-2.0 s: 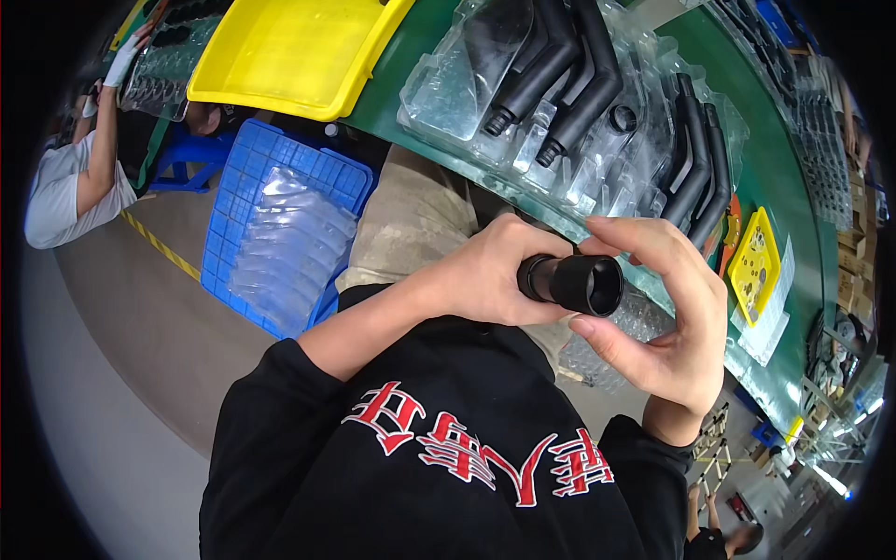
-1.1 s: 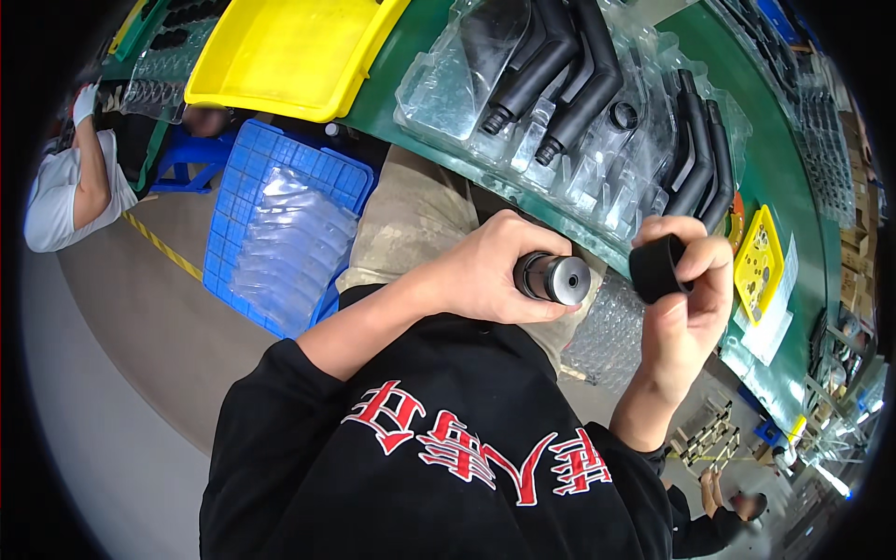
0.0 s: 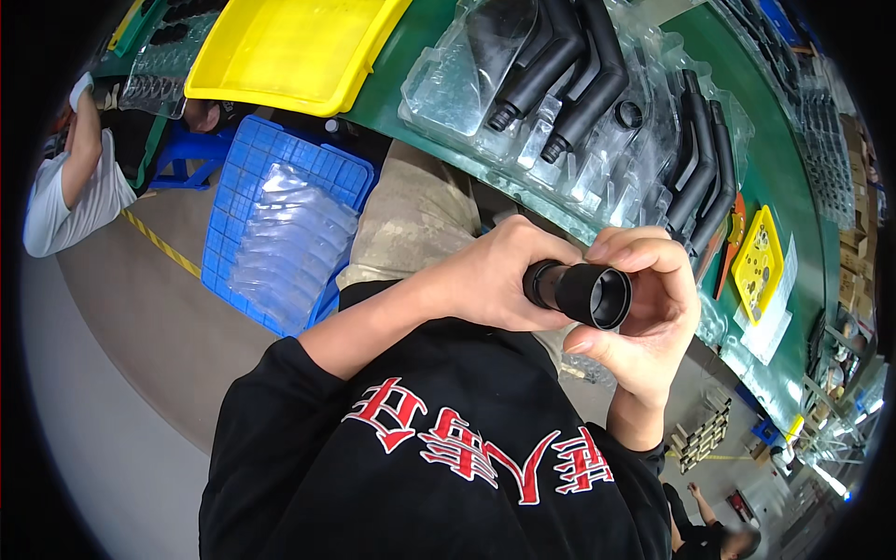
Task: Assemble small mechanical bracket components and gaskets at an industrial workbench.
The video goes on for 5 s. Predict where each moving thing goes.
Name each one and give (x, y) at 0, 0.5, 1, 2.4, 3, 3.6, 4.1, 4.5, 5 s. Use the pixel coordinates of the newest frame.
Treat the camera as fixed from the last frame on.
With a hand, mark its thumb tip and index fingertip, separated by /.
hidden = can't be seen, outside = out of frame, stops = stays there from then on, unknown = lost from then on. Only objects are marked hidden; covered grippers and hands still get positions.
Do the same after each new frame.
black angled plastic handle: (540, 283) (536, 279) (543, 283) (532, 272) (534, 280) (541, 281) (535, 282) (519, 276) (518, 284)
black threaded ring cap: (595, 295) (579, 289) (586, 294) (601, 272) (567, 288) (581, 289) (572, 288) (565, 287) (566, 298)
left hand: (564, 316)/(553, 295) (565, 321)/(559, 290) (564, 320)/(562, 287) (561, 307)/(560, 278) (561, 326)/(561, 283) (564, 321)/(570, 280) (560, 326)/(567, 282) (548, 321)/(562, 286) (547, 324)/(557, 288)
right hand: (555, 356)/(612, 261) (548, 339)/(594, 258) (542, 333)/(604, 264) (581, 314)/(601, 246) (541, 347)/(573, 277) (547, 344)/(591, 273) (544, 333)/(585, 270) (560, 345)/(582, 270) (560, 341)/(594, 275)

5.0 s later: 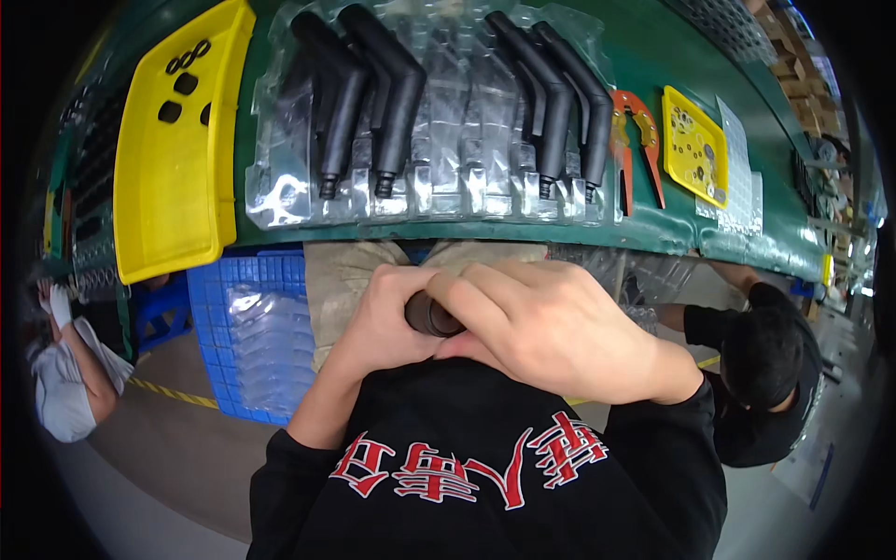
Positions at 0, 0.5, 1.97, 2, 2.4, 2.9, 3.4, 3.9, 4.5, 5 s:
black angled plastic handle: (423, 312) (424, 310) (480, 277) (479, 283) (465, 299) (462, 303) (466, 304) (479, 285) (416, 290) (345, 318)
black threaded ring cap: (442, 315) (456, 314) (487, 276) (484, 282) (470, 299) (466, 304) (476, 302) (491, 284) (463, 244) (347, 318)
orange clamping pliers: (634, 140) (634, 140) (488, 273) (483, 285) (474, 297) (467, 303) (463, 306) (481, 289) (456, 246) (345, 322)
left hand: (470, 333)/(461, 297) (470, 335)/(458, 309) (478, 319)/(474, 272) (477, 321)/(475, 269) (464, 339)/(456, 257) (468, 340)/(459, 271) (469, 334)/(447, 256) (469, 328)/(462, 286) (437, 301)/(425, 275) (370, 355)/(363, 302)
right hand: (462, 352)/(455, 282) (470, 338)/(487, 295) (533, 363)/(556, 315) (520, 372)/(546, 318) (518, 370)/(539, 314) (515, 375)/(543, 322) (514, 372)/(536, 321) (497, 296)/(506, 264) (475, 291)/(481, 251) (403, 328)/(401, 297)

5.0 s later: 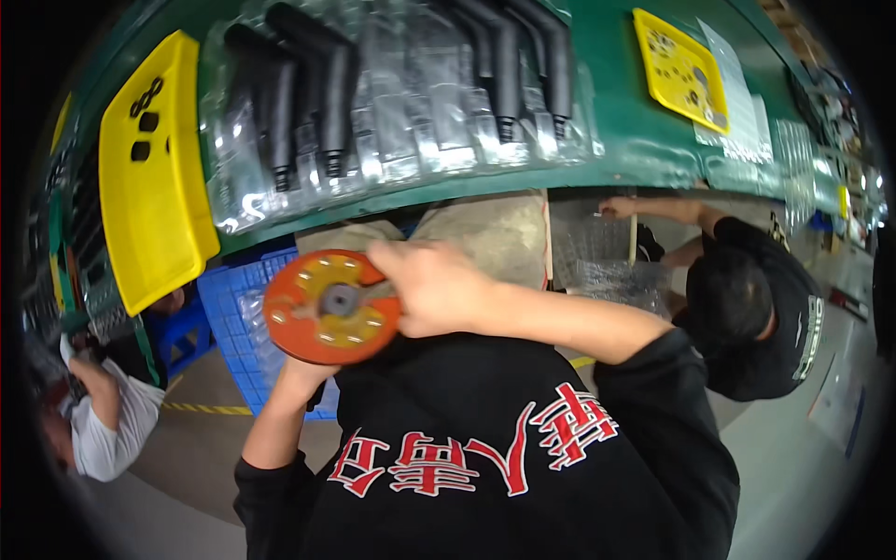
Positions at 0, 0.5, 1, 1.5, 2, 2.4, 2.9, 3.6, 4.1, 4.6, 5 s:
black angled plastic handle: (337, 301) (332, 364) (398, 281) (409, 283) (398, 284) (399, 287) (419, 280) (418, 278) (415, 283) (463, 306) (423, 292)
black threaded ring cap: (339, 301) (332, 364) (402, 280) (477, 266) (472, 269) (473, 272) (492, 264) (491, 259) (495, 265) (467, 305) (426, 289)
orange clamping pliers: (339, 305) (337, 363) (397, 284) (471, 269) (467, 271) (469, 273) (489, 265) (488, 260) (492, 266) (462, 310) (428, 293)
left hand: (367, 335)/(353, 282) (351, 392)/(354, 327) (256, 496)/(263, 464) unknown
right hand: (398, 302)/(389, 272) (366, 323)/(350, 304) (453, 278)/(452, 238) (498, 269)/(497, 246) (495, 269)/(493, 246) (495, 269)/(492, 245) (483, 275)/(499, 247) (481, 273)/(499, 244) (510, 261)/(505, 239) (478, 286)/(470, 264) (480, 302)/(473, 273)

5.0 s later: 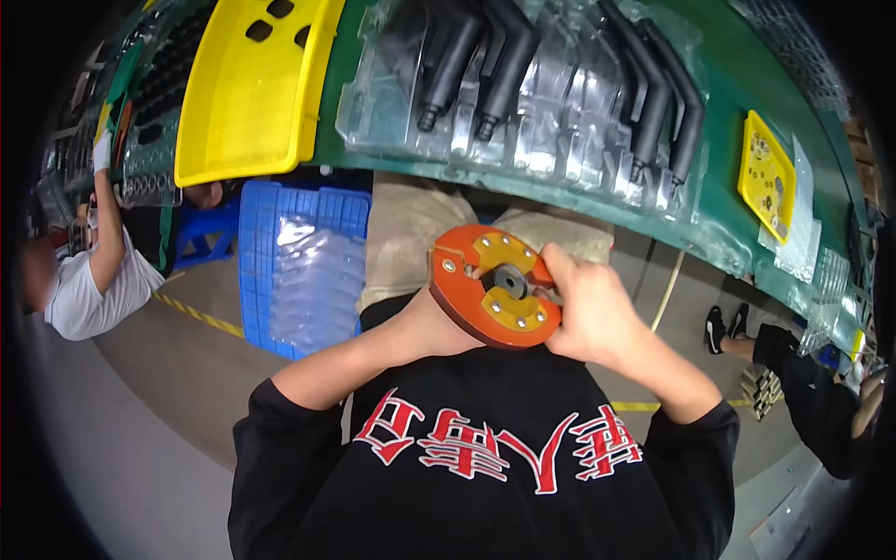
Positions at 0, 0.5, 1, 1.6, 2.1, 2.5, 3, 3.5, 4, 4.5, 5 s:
black angled plastic handle: (507, 283) (529, 371) (498, 295) (526, 293) (510, 299) (503, 287) (495, 329) (508, 298) (529, 395) (513, 327) (507, 292)
black threaded ring cap: (510, 281) (532, 371) (501, 294) (531, 292) (515, 298) (510, 284) (513, 289) (515, 294) (530, 394) (521, 325) (514, 289)
orange clamping pliers: (504, 286) (524, 373) (495, 297) (517, 294) (498, 297) (499, 288) (483, 326) (498, 305) (520, 392) (508, 330) (501, 294)
left hand: (515, 326)/(527, 272) (508, 415)/(560, 356) (491, 309)/(517, 255) (504, 297)/(519, 247) (503, 330)/(547, 269) (508, 305)/(540, 243) (480, 346)/(523, 287) (500, 353)/(532, 269) (523, 385)/(555, 310) (507, 374)/(545, 301) (479, 309)/(489, 271)
right hand: (547, 311)/(554, 283) (540, 305)/(542, 290) (542, 277)/(551, 251) (545, 235)/(551, 210) (541, 250)/(532, 207) (545, 246)/(551, 227) (520, 270)/(530, 250) (526, 279)/(538, 260) (521, 301)/(534, 286) (539, 290)/(542, 268) (546, 290)/(551, 263)

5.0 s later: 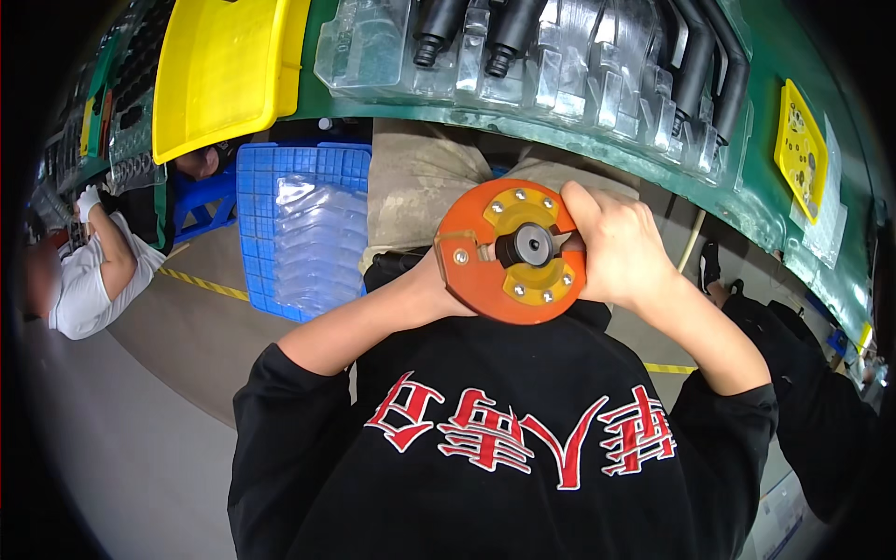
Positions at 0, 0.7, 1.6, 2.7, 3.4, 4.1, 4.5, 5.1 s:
black angled plastic handle: (524, 246) (546, 342) (545, 323) (538, 252) (511, 206) (517, 195) (526, 205) (480, 156)
black threaded ring cap: (532, 244) (552, 339) (557, 318) (551, 250) (541, 194) (535, 93) (527, 119) (393, 82)
orange clamping pliers: (518, 251) (540, 341) (537, 325) (536, 255) (715, 202) (760, 114) stops
left hand: (493, 265)/(503, 222) (527, 398)/(582, 329) (548, 350)/(568, 304) (557, 280)/(581, 206) (539, 244)/(524, 189) (576, 153)/(568, 127) (579, 152)/(571, 142) (431, 63)/(462, 31)
right hand: (569, 247)/(576, 216) (544, 259)/(560, 244) (557, 283)/(576, 260) (581, 218)/(605, 196) (647, 227)/(662, 182) (733, 188)/(749, 159) (507, 286)/(500, 275) (540, 244)/(502, 217)

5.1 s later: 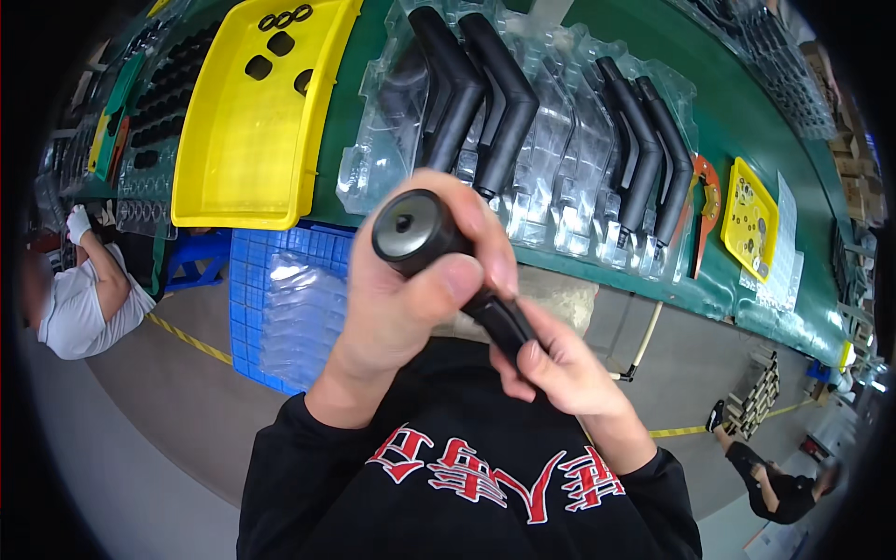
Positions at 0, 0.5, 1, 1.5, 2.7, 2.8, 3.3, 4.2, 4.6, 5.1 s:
black angled plastic handle: (469, 287) (604, 110) (564, 120) (563, 103) stops
black angled plastic handle: (647, 147) (647, 147) (647, 147) (647, 147) (442, 279) (423, 320) (522, 305) (531, 311) (557, 308) (544, 297)
black threaded ring cap: (412, 230) (559, 18) (518, 30) stops
round metal washer: hidden hidden hidden hidden hidden hidden hidden (545, 308) (527, 315) (481, 305)
left hand: (456, 266)/(470, 224) (357, 236)/(365, 178) (594, 129)/(585, 80) (537, 142)/(523, 76) (545, 300)/(538, 252) (542, 342)/(527, 322) (564, 320)/(549, 313) (556, 326)/(548, 323) (526, 323)/(526, 332) (477, 314)/(485, 325)
right hand: (510, 347)/(482, 324) (599, 138)/(582, 144) (615, 203)/(632, 159) (654, 140)/(674, 120) (706, 231)/(712, 230) (748, 216)/(747, 224) (727, 227)/(723, 229) (555, 322)/(560, 302) (540, 216)/(530, 193) (316, 67)/(328, 63)

